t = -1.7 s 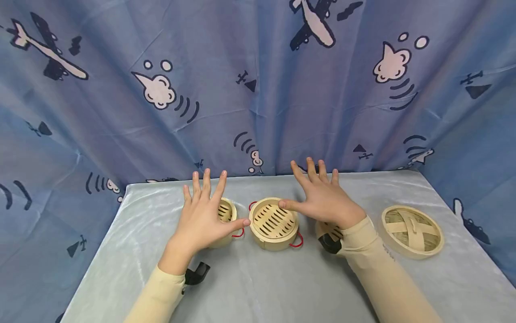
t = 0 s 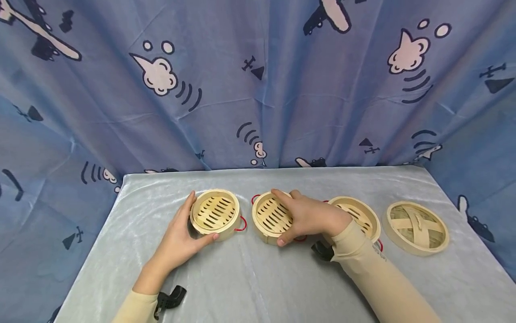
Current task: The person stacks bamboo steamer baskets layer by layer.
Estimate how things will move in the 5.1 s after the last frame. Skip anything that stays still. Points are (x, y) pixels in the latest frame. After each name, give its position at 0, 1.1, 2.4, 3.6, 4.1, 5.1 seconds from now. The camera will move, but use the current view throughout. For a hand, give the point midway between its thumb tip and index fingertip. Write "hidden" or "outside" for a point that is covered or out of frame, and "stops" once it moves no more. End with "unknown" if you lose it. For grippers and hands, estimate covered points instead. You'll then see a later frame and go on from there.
bamboo steamer basket with red handles: (275, 217) (268, 204) (232, 203) (210, 204) stops
right hand: (282, 215) (279, 200) (244, 198) (221, 199) (224, 197) (277, 194)

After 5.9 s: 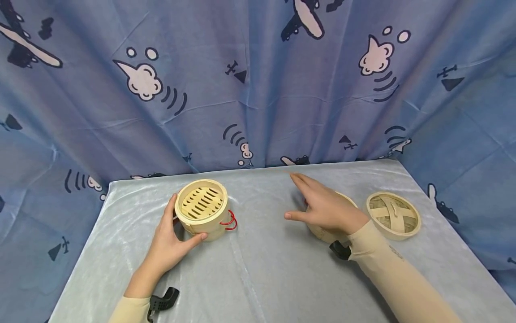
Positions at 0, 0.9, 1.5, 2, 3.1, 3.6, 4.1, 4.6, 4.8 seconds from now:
bamboo steamer basket with red handles: (333, 218) (333, 218) (332, 216) (332, 216) (315, 210) (297, 202) (275, 200) (257, 192) (247, 192)
right hand: (296, 192) (325, 200) (336, 207) (340, 207) (325, 200) (306, 191) (283, 190) (265, 184) (257, 183)

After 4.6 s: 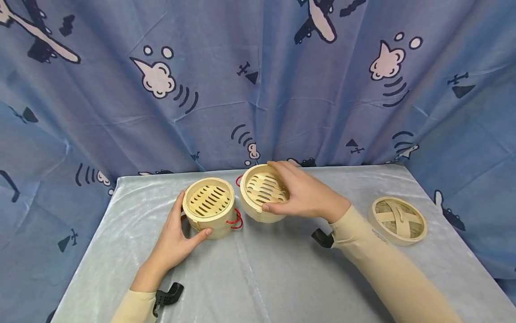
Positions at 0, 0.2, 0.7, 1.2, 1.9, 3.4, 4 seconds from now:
bamboo steamer basket with red handles: (265, 192) (256, 191) (240, 191) (228, 191) (211, 191) (204, 189) (207, 190)
right hand: (274, 184) (265, 183) (249, 183) (236, 182) (220, 181) (215, 179) (231, 170)

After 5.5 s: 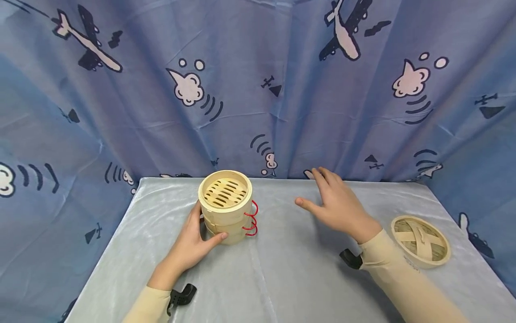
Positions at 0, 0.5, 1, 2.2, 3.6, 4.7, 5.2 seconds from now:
woven bamboo steamer lid: (420, 240) (420, 240) (420, 240) (416, 240) (414, 239) (374, 218) (353, 214)
right hand: (313, 183) (332, 191) (367, 203) (417, 235) (419, 236) (376, 217) (356, 213)

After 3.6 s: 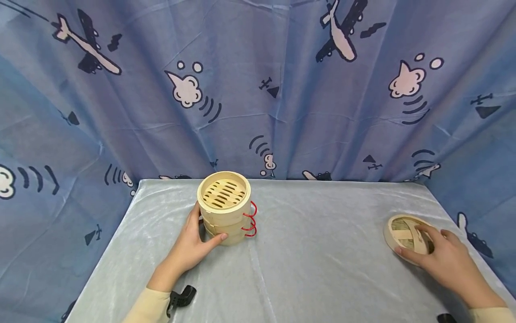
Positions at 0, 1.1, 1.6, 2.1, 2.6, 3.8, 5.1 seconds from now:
woven bamboo steamer lid: (412, 239) (372, 217) (351, 213) (334, 210) (321, 206) (278, 180) (226, 181)
right hand: (417, 236) (375, 216) (354, 213) (338, 211) (325, 206) (284, 184) (233, 187)

